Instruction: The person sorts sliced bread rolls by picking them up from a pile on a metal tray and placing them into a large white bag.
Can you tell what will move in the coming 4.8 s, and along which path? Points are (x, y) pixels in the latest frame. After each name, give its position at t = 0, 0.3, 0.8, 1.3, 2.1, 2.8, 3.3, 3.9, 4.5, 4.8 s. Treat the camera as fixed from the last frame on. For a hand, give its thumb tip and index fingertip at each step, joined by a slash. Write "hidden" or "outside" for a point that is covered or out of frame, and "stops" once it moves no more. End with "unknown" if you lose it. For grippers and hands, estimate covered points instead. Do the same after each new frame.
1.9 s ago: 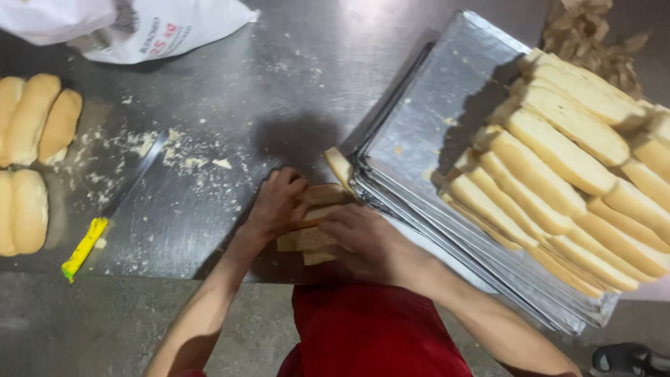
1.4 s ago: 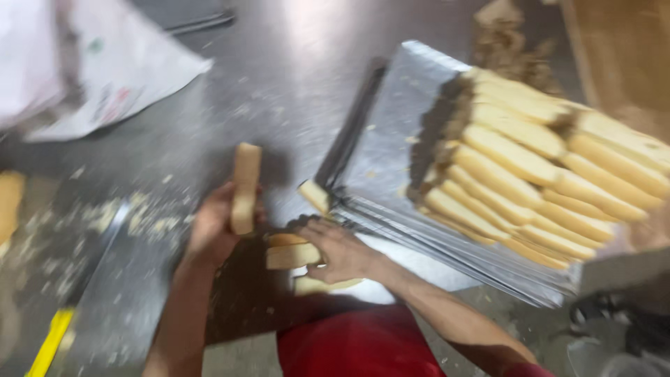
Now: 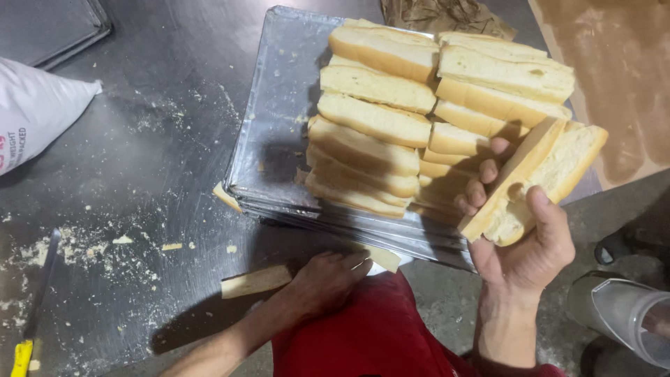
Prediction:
long bread roll slice: (226, 197) (226, 197) (226, 197) hidden hidden (249, 88) (421, 51) (422, 40) hidden hidden
long bread roll slice: (377, 257) (374, 256) (315, 271) (398, 140) stops
golden-crusted bread roll slice: (513, 178) (507, 194) (549, 199) (566, 201) (473, 165) (553, 181) (652, 211) (445, 129) (433, 56) hidden
thick bread roll slice: (555, 178) (549, 190) (590, 203) (614, 201) (519, 180) (596, 186) outside (495, 158) (569, 170) (537, 139)
left hand: (351, 282)/(366, 263) (344, 266)/(359, 244) (297, 285)/(305, 263) (372, 153)/(387, 124) (221, 226)/(229, 187) (226, 124)/(219, 95) (382, 93)/(395, 65) (433, 136)/(443, 115) (415, 66)/(427, 66) (449, 104)/(452, 73)
right hand: (544, 197)/(510, 151) (527, 209)/(510, 158) (568, 213)/(541, 166) (588, 223)/(559, 165) (500, 181)/(476, 144) (570, 205)/(549, 153) (665, 232)/(643, 186) (505, 161)/(475, 114) (622, 172)/(574, 131) (571, 143)/(557, 98)

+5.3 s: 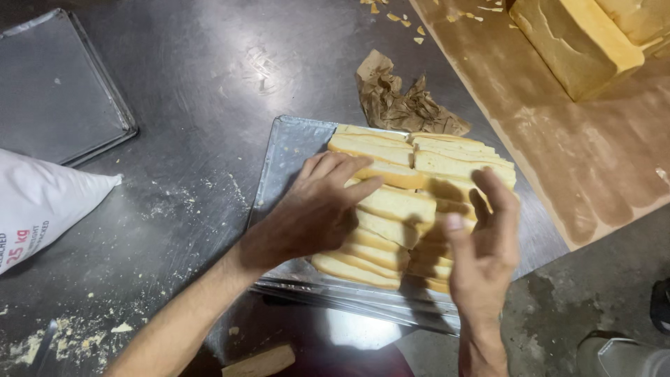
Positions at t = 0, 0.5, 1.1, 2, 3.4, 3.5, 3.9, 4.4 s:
thin bread roll slice: (259, 362) (277, 360) (249, 349) (407, 147) (381, 147) (381, 147) hidden hidden
thick bread roll slice: (396, 205) (361, 190) (395, 195) (395, 195) (395, 195) (395, 195) hidden hidden
left hand: (349, 203)/(375, 174) (265, 337)/(262, 311) (225, 369)/(226, 336) (397, 145)/(409, 137) (352, 145)/(326, 121) (315, 147)/(300, 125) (166, 310)/(172, 294) outside
right hand: (453, 215)/(488, 171) (350, 212)/(361, 163) (485, 194)/(505, 141) (622, 213)/(649, 172) (487, 174)/(505, 129) (440, 169)/(452, 116) (339, 178)/(346, 133) (304, 223)/(306, 182)

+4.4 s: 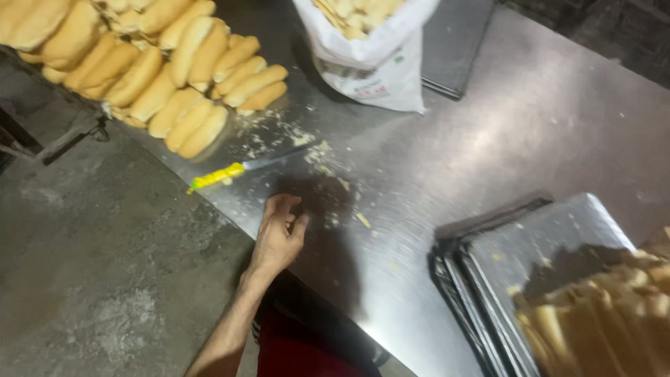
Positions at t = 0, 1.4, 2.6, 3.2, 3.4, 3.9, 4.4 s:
yellow-handled bread knife: (254, 164) (178, 223) (168, 188) (247, 148) (271, 144) (286, 134) (286, 134)
small heap of bread crumbs: (312, 152) (269, 144) (269, 162) (280, 160) (280, 160) (284, 168) (283, 188)
left hand: (303, 219)/(299, 200) (153, 267)/(154, 257) (142, 231)/(143, 224) (217, 185)/(218, 167) (245, 172)/(246, 151) (254, 159)/(261, 134) (270, 180)/(279, 160)
right hand: (609, 295)/(634, 272) (275, 136)/(289, 113) (225, 162)/(247, 138) (334, 214)/(375, 209) (310, 212)/(352, 208) (298, 154)/(316, 140) (296, 202)/(314, 192)

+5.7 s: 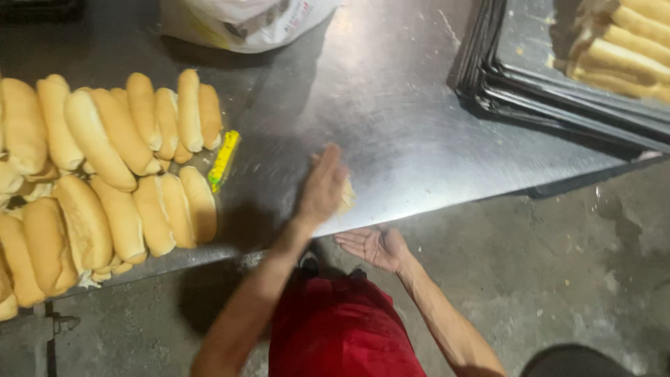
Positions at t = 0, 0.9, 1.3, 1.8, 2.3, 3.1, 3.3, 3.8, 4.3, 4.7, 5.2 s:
large white sack of bread trimmings: (249, 23) (249, 23) (249, 23) (249, 23) (249, 23) outside outside outside outside outside outside
small heap of bread crumbs: (345, 195) (403, 184) (434, 179) hidden hidden hidden hidden hidden hidden hidden hidden
left hand: (347, 172)/(335, 149) (418, 242)/(420, 223) (272, 141)/(297, 131) outside outside outside outside outside outside outside outside
right hand: (376, 215)/(343, 229) (402, 216)/(377, 222) (431, 160)/(427, 169) outside outside outside outside outside outside outside outside

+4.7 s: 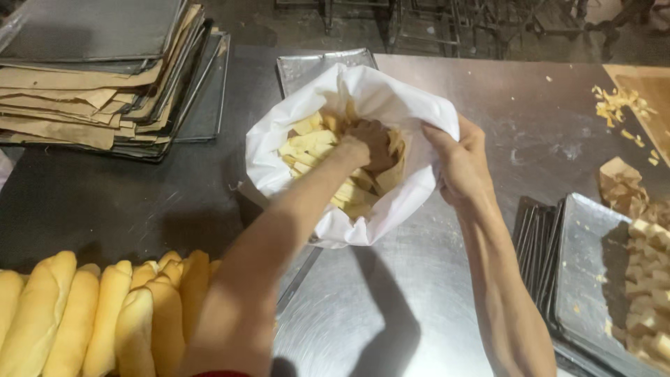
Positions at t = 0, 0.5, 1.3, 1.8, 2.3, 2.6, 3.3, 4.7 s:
large white sack of bread trimmings: (351, 157) (344, 157) (357, 156) (351, 163) (349, 162) (353, 158) (345, 165) (338, 172)
left hand: (393, 158)/(381, 141) (297, 146)/(294, 134) (375, 211)/(373, 199) (374, 193)/(370, 185) (351, 191)/(355, 155) (358, 177)/(343, 150) (283, 127)/(283, 115) (289, 114)/(289, 94)
right hand: (429, 134)/(420, 121) (441, 118)/(435, 108) (386, 224)/(376, 226) (386, 236)/(370, 239) (424, 212)/(417, 238) (435, 208)/(414, 226) (338, 148)/(340, 117) (328, 170)/(318, 164)

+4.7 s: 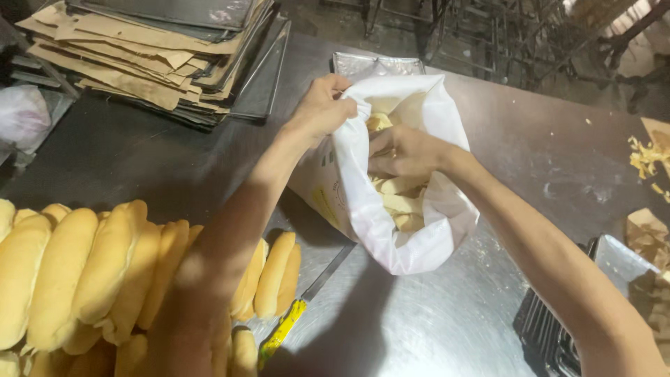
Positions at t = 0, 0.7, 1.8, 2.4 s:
large white sack of bread trimmings: (387, 173) (396, 183) (403, 170) (432, 150)
left hand: (349, 108)/(350, 88) (365, 146)/(335, 112) (360, 105)/(354, 89) (371, 88)/(352, 51)
right hand: (376, 169)/(363, 162) (446, 164)/(464, 133) (471, 92)/(480, 86) (559, 123)/(569, 106)

